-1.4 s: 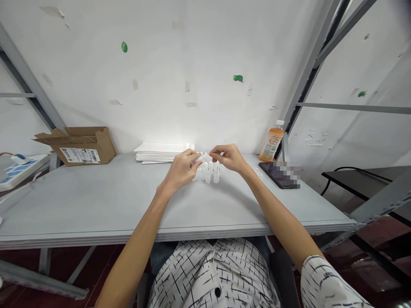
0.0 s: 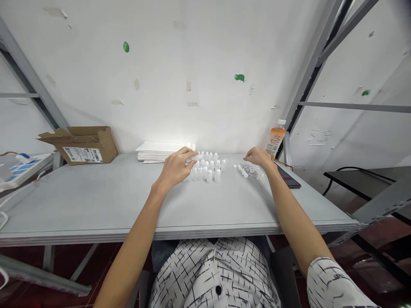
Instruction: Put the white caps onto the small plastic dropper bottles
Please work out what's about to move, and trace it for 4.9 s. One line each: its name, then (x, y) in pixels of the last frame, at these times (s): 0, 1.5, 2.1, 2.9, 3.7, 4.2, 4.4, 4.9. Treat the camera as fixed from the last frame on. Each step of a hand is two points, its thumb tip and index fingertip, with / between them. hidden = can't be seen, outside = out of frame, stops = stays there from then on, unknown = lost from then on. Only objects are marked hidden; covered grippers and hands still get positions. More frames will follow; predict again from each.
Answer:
small plastic dropper bottle: (192, 159) (228, 149) (224, 161) (224, 161) hidden hidden hidden hidden
small plastic dropper bottle: (217, 176) (217, 176) (217, 176) (217, 176) (221, 175) (208, 163) (202, 162) (194, 161)
white bottle cap: (218, 170) (218, 170) (218, 170) (218, 170) (221, 167) (212, 157) (207, 157) (200, 157)
left hand: (195, 160)/(199, 155) (198, 154)/(200, 149) (199, 154)/(200, 152) (200, 157)/(202, 156) (202, 158)/(203, 159) (211, 166)/(208, 166) (206, 163)/(206, 165) (201, 159)/(202, 159)
right hand: (247, 161)/(246, 161) (232, 144)/(232, 146) (224, 157)/(220, 155) (227, 149)/(226, 150) (216, 163)/(223, 166) (206, 156)/(212, 161) (204, 153)/(209, 159) (202, 156)/(204, 161)

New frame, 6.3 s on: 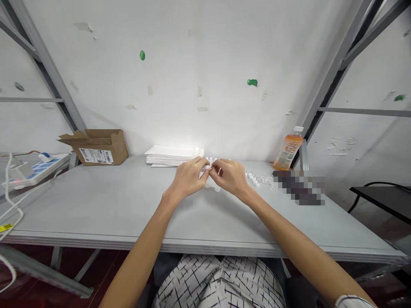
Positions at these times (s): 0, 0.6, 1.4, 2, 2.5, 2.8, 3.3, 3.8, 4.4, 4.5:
small plastic dropper bottle: (204, 169) (205, 169) (205, 169) (206, 168) (207, 166) (206, 167) (206, 164) stops
white bottle cap: (211, 169) (211, 168) (211, 167) (211, 167) (212, 165) (213, 165) (214, 162) (216, 162) stops
left hand: (207, 169)/(209, 169) (207, 168)/(210, 169) (207, 168)/(210, 168) (206, 168)/(209, 170) (208, 168)/(211, 167) (209, 168)/(215, 165) (213, 166)/(215, 158) (213, 166)/(214, 162) (209, 159)/(215, 159) (212, 162)/(214, 155)
right hand: (214, 169)/(215, 174) (214, 168)/(216, 175) (214, 169)/(216, 176) (213, 169)/(216, 177) (217, 161)/(220, 173) (212, 162)/(210, 169) (213, 158)/(215, 170) (215, 156)/(222, 170) (214, 161)/(213, 162) (216, 160)/(214, 159)

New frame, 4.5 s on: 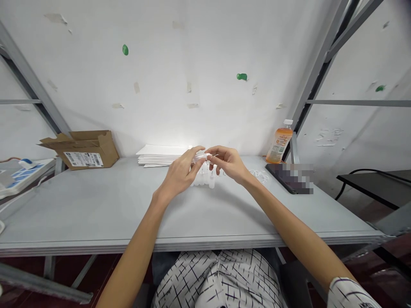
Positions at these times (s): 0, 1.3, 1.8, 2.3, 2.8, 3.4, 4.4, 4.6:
small plastic dropper bottle: (198, 159) (190, 159) (191, 159) (192, 159) (195, 161) (201, 163) (194, 160) (195, 160)
white bottle cap: (207, 157) (248, 164) (239, 169) stops
thin plastic seal ring: hidden hidden hidden hidden (201, 159) (208, 162) (260, 152) (255, 166)
left hand: (203, 159)/(205, 152) (196, 153)/(198, 157) (197, 154)/(199, 157) (197, 155)/(199, 157) (201, 159)/(202, 159) (205, 166)/(207, 161) (201, 159)/(198, 161) (201, 160)/(199, 161)
right hand: (206, 156)/(205, 156) (247, 166)/(249, 166) (240, 170)/(239, 170) (244, 170)/(240, 172) (236, 159)/(235, 161) (209, 162)/(208, 165) (260, 150)/(258, 152) (256, 165)/(254, 166)

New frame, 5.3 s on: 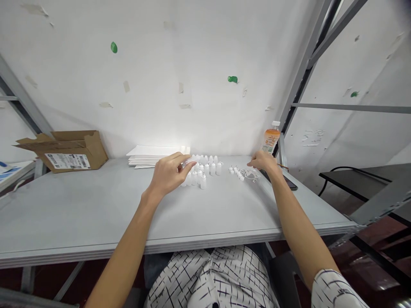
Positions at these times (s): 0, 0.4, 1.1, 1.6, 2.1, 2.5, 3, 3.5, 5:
small plastic dropper bottle: (187, 162) (192, 162) (221, 142) (226, 161) (224, 161) (223, 161) (225, 161) hidden hidden
small plastic dropper bottle: (203, 183) (203, 183) (203, 183) (203, 183) (203, 183) (203, 183) (203, 183) (203, 183) (191, 162)
white bottle cap: (204, 177) (204, 177) (204, 177) (204, 177) (204, 177) (204, 177) (204, 177) (204, 177) (197, 160)
left hand: (196, 162)/(193, 161) (197, 165)/(197, 161) (187, 158)/(190, 145) (189, 159)/(193, 150) (191, 161)/(194, 153) (191, 161)/(194, 154) (191, 161)/(195, 155) (193, 163)/(196, 158) (194, 162)/(197, 160)
right hand: (250, 165)/(251, 166) (212, 155)/(211, 158) (220, 138)/(221, 140) (228, 157)/(225, 157) (226, 160)/(221, 157) (224, 161)/(218, 155) (230, 154)/(226, 151) (200, 169)/(205, 172) (202, 161)/(199, 162)

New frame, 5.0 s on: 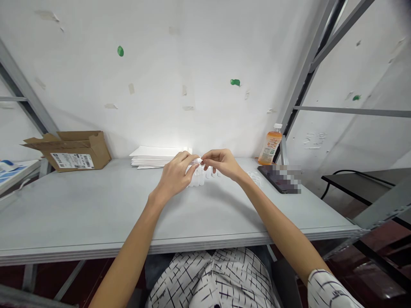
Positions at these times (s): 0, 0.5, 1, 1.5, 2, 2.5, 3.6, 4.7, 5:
right hand: (205, 162)/(202, 163) (206, 163)/(201, 165) (205, 162)/(200, 163) (209, 159)/(203, 163) (200, 158)/(199, 164) (198, 159)/(201, 166) (197, 165)/(198, 170) (203, 158)/(205, 168) (203, 158)/(204, 167)

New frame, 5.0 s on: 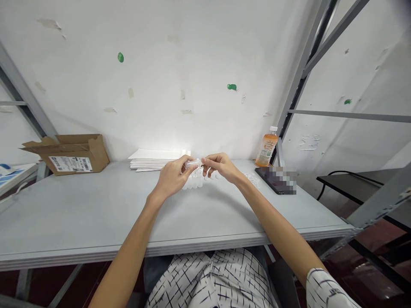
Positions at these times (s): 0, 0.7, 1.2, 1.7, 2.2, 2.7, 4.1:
white bottle cap: (202, 163) (206, 161) (224, 151) (231, 177) (232, 178) hidden hidden
left hand: (197, 164)/(195, 165) (200, 164)/(198, 166) (190, 158)/(188, 167) (193, 160)/(190, 169) (194, 161)/(192, 168) (200, 166)/(199, 164) (202, 169)/(199, 172)
right hand: (201, 160)/(201, 169) (206, 162)/(204, 164) (222, 152)/(222, 154) (235, 182)/(234, 181) (236, 181)/(233, 181) (212, 155)/(210, 161) (203, 152)/(209, 164)

